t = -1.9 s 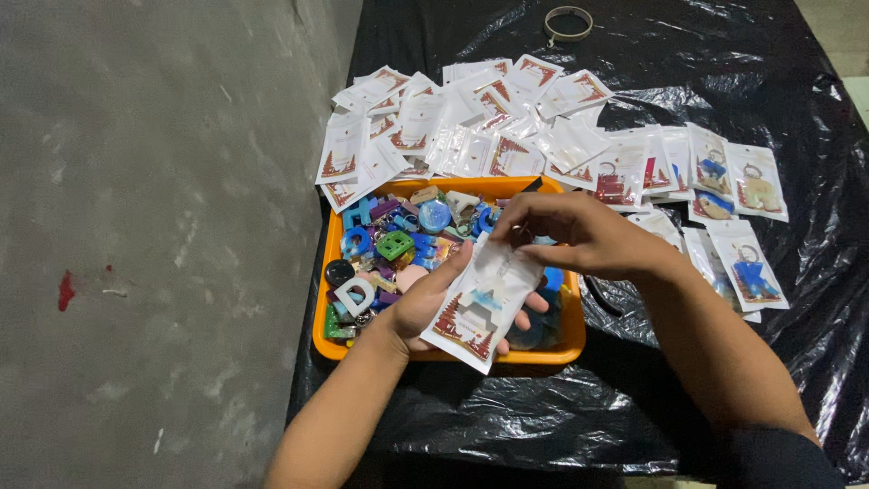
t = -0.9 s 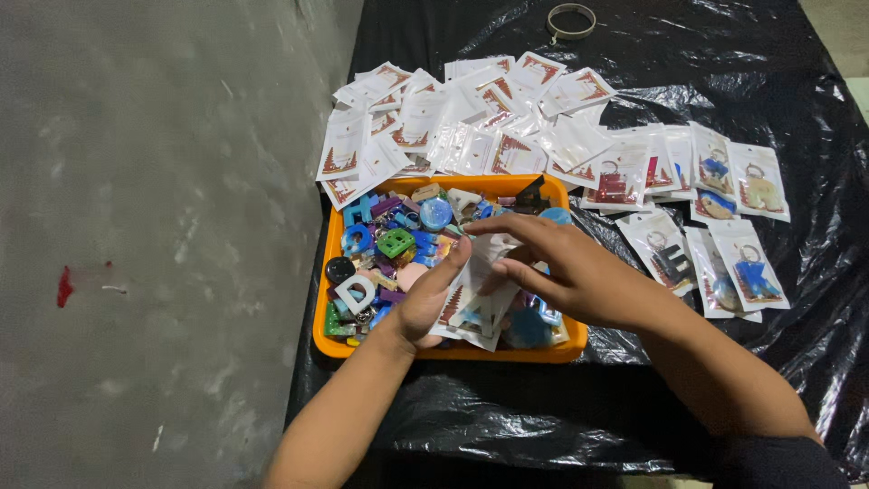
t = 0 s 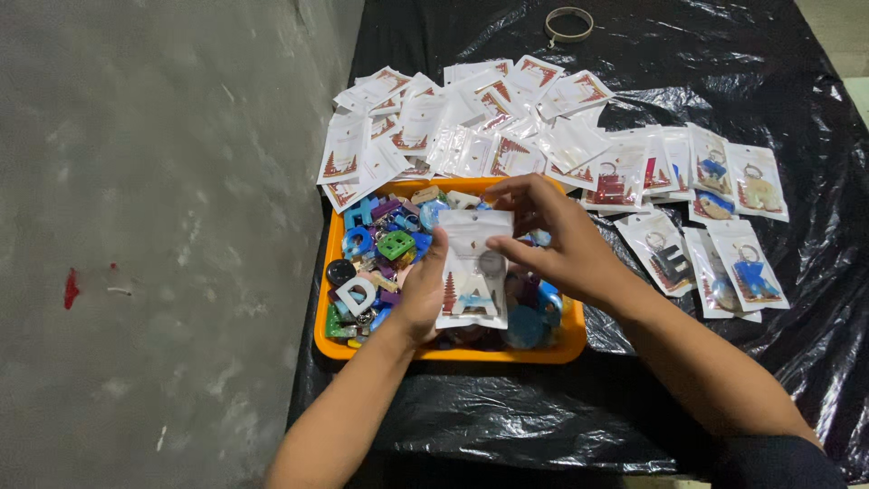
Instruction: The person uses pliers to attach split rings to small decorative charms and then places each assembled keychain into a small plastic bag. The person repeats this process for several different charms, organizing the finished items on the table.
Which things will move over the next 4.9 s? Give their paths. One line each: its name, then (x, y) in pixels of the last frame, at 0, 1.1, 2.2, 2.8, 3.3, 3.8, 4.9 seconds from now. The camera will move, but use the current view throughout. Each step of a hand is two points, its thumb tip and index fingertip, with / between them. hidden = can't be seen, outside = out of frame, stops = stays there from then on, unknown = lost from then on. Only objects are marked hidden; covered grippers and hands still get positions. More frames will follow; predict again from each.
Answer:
plastic bag with white-blue letter A keychain: (474, 269) (473, 273) (808, 236) (761, 262) stops
black-handled pliers: (599, 286) (599, 286) (599, 286) (599, 286) (578, 276) (580, 274) (527, 301)
purple-blue letter keychain: hidden hidden hidden hidden hidden (440, 250) (477, 282)
left hand: (443, 231)/(475, 227) (462, 241)/(471, 244) (434, 239)/(458, 243) (444, 255)/(455, 250) (452, 270)/(453, 272) (435, 225)/(440, 234) (475, 248)/(486, 262)
right hand: (488, 246)/(487, 189) (489, 238)/(472, 249) (822, 199)/(824, 202) (625, 254)/(632, 238) (598, 307)/(605, 268) (590, 272)/(616, 275) (543, 322)/(535, 295)

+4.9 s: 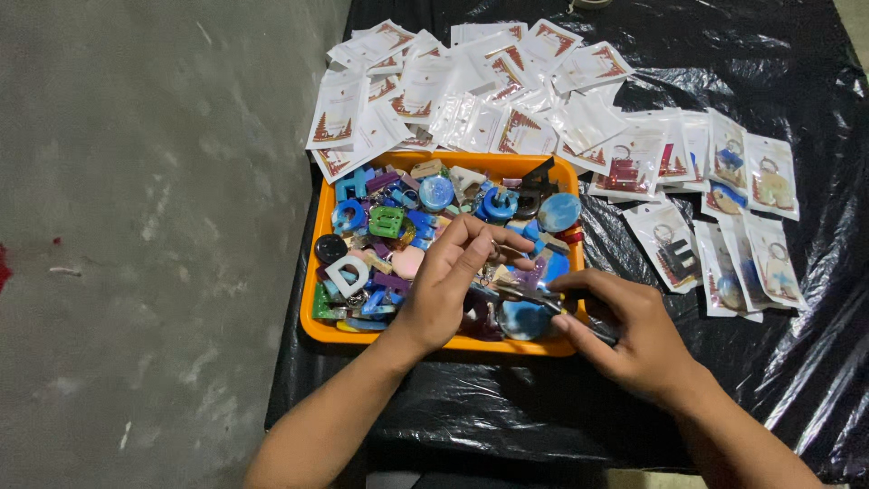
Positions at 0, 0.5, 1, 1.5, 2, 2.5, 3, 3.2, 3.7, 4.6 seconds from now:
black-handled pliers: (554, 304) (549, 300) (552, 295) (572, 289) (577, 302) (578, 302) (580, 308) (577, 304) (582, 304) (606, 247)
purple-blue letter keychain: (486, 272) (487, 275) (495, 269) (499, 275) (496, 279) (492, 286) (496, 292) (493, 290) (495, 290) (482, 250)
left hand: (487, 234)/(498, 250) (489, 238)/(503, 253) (494, 254)/(500, 244) (513, 272)/(482, 272) (529, 284)/(483, 286) (532, 283)/(488, 290) (538, 292)/(493, 302) (533, 287)/(493, 299) (537, 289)/(494, 298) (497, 246)/(477, 249)
right hand: (554, 318)/(545, 287) (552, 309)/(543, 290) (572, 295)/(553, 296) (582, 304)/(569, 280) (572, 323)/(580, 288) (575, 325)/(590, 280) (576, 328)/(591, 288) (570, 323)/(585, 286) (570, 326)/(585, 282) (599, 259)/(624, 257)

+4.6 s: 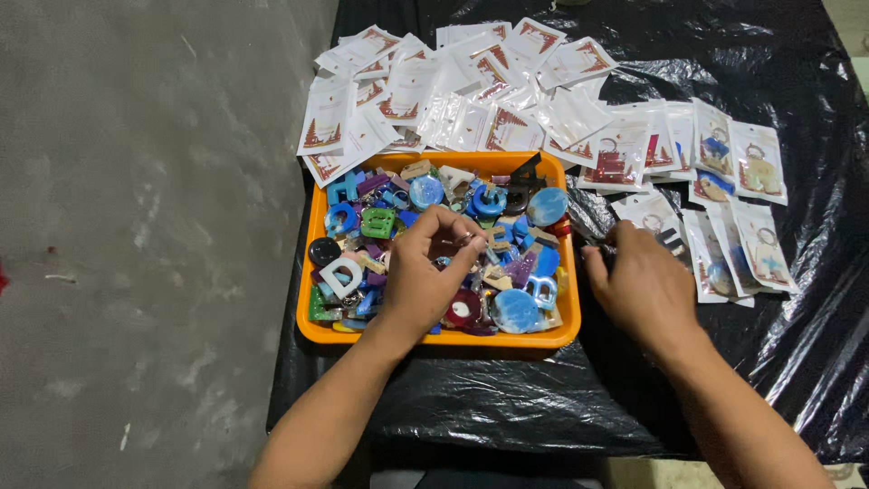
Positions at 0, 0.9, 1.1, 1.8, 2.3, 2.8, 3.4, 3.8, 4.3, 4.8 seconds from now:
black-handled pliers: (589, 236) (577, 297) stops
purple-blue letter keychain: (468, 244) (445, 244) (446, 243) (421, 254) (423, 248) hidden hidden hidden hidden hidden
small plastic bag with red-printed card: (572, 118) (572, 118) (523, 104) (473, 110) (408, 188) (449, 202) (499, 117) stops
small plastic bag with red-printed card: (353, 149) (353, 149) (353, 149) (353, 149) (353, 149) (353, 149) (353, 149) (353, 149) (415, 159) (455, 224)
left hand: (483, 240)/(463, 244) (464, 235)/(462, 223) (464, 227)/(459, 215) (419, 220)/(449, 209) (433, 201)/(426, 212) (469, 229)/(401, 161) (474, 244)/(474, 213) (414, 206)/(427, 198) (423, 209)/(392, 172) (485, 261)/(445, 171)
right hand: (587, 250)/(612, 247) (580, 180)/(589, 166) (515, 145)/(507, 105) (495, 66)/(512, 24) (482, 174)/(474, 150) (513, 191)/(506, 185) (535, 103)/(554, 69) (373, 132)/(396, 140) (451, 175)/(457, 169) (477, 249)/(477, 248)

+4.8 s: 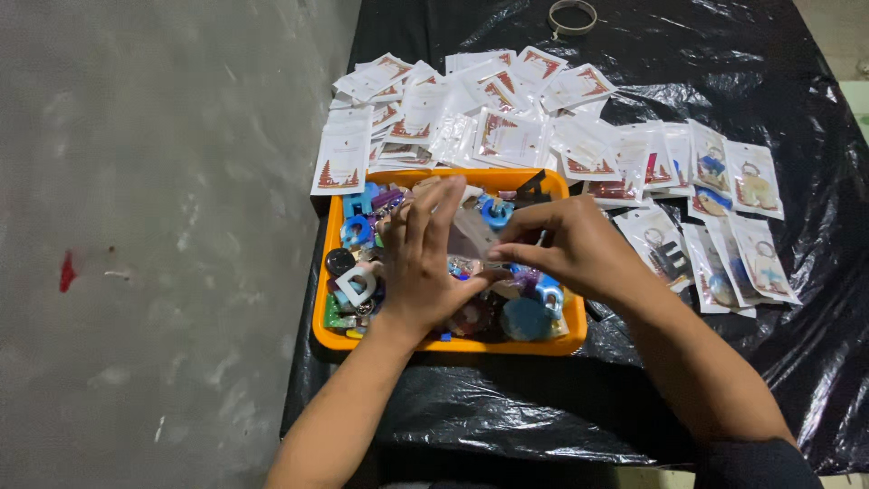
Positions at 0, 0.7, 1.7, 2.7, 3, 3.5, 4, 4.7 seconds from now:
purple-blue letter keychain: hidden hidden (543, 161) (493, 242) (475, 232) (478, 245) (467, 253) (469, 260)
small plastic bag with red-printed card: (468, 234) (407, 226) (444, 239) (467, 242) (467, 244) stops
left hand: (499, 266)/(464, 180) (355, 228)/(374, 178) (488, 255)/(410, 172) (492, 271)/(463, 208) (486, 271)/(463, 212) (490, 265)/(469, 227) (486, 259)/(467, 241) (499, 269)/(469, 239)
right hand: (493, 252)/(492, 252) (447, 293)/(441, 240) (555, 168)/(546, 147) (498, 236)/(498, 209) (492, 244)/(491, 230) (486, 235)/(489, 227) (500, 269)/(484, 279) (509, 256)/(475, 230)

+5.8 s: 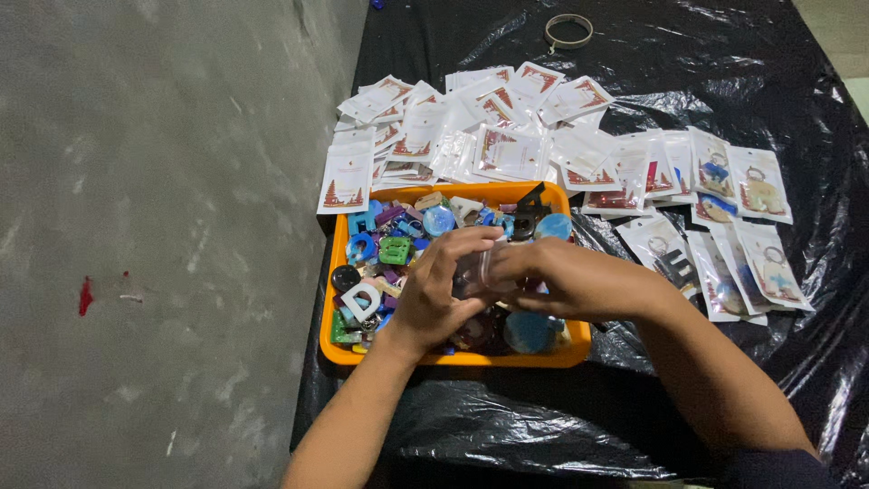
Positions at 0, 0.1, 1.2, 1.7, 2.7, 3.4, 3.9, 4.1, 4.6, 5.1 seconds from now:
purple-blue letter keychain: (472, 276) (470, 275) (470, 250) (471, 242) (450, 229) (452, 223) (474, 223) (487, 233) (476, 289) (479, 289)
small plastic bag with red-printed card: (478, 270) (477, 268) (486, 234) (485, 233) (467, 228) (463, 217) (475, 212) (491, 215) (469, 271) (472, 276)
left hand: (514, 288)/(495, 247) (507, 281)/(492, 239) (479, 267)/(445, 201) (469, 265)/(433, 199) (429, 239)/(417, 199) (425, 230)/(416, 208) (454, 242)/(432, 221) (476, 255)/(453, 233) (471, 244)/(469, 234) (445, 248)/(448, 232)
right hand: (502, 298)/(479, 306) (502, 293)/(478, 303) (535, 259)/(498, 239) (534, 250)/(507, 239) (508, 273)/(474, 251) (515, 247)/(472, 228) (545, 201)/(553, 152) (527, 204)/(522, 193) (473, 239)/(475, 242) (500, 230)/(478, 247)

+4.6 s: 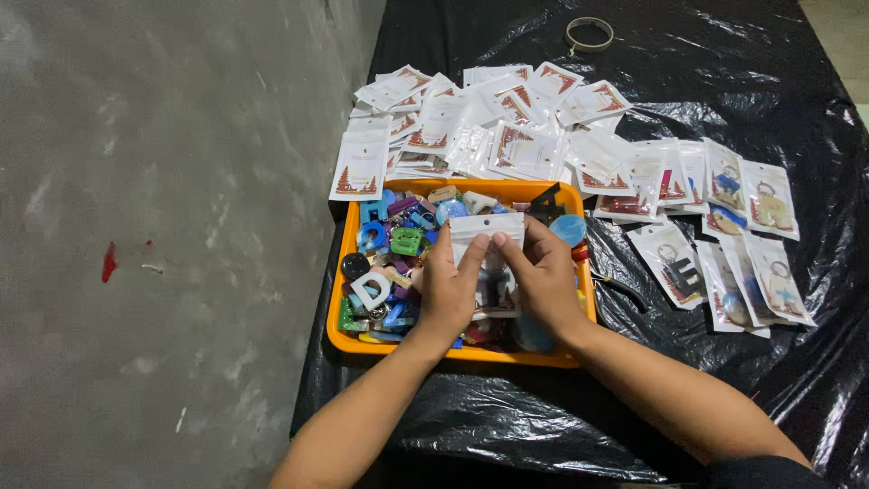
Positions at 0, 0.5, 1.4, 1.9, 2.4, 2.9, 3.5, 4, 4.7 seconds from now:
purple-blue letter keychain: (490, 283) (491, 283) (691, 276) hidden hidden hidden hidden hidden hidden
small plastic bag with red-printed card: (487, 264) (489, 269) (715, 273) (677, 290) stops
plastic bag with dark red letter keychain: (629, 192) (629, 192) (629, 192) (629, 192) (624, 192) (648, 231) (631, 238) (619, 246) (619, 246)
left hand: (488, 237)/(486, 227) (459, 240)/(462, 225) (446, 228)/(468, 239) (442, 228)/(462, 237) (422, 222)/(445, 230) (415, 219)/(438, 225) (365, 197)/(373, 193) (444, 229)/(446, 214) (463, 242)/(467, 224)
right hand: (492, 231)/(493, 235) (518, 225)/(494, 241) (706, 263)/(713, 228) (654, 198)/(690, 193) (632, 210)/(659, 193) (669, 251)/(682, 227) (622, 270)/(613, 260) (493, 249)/(488, 237) (503, 217)/(503, 216)

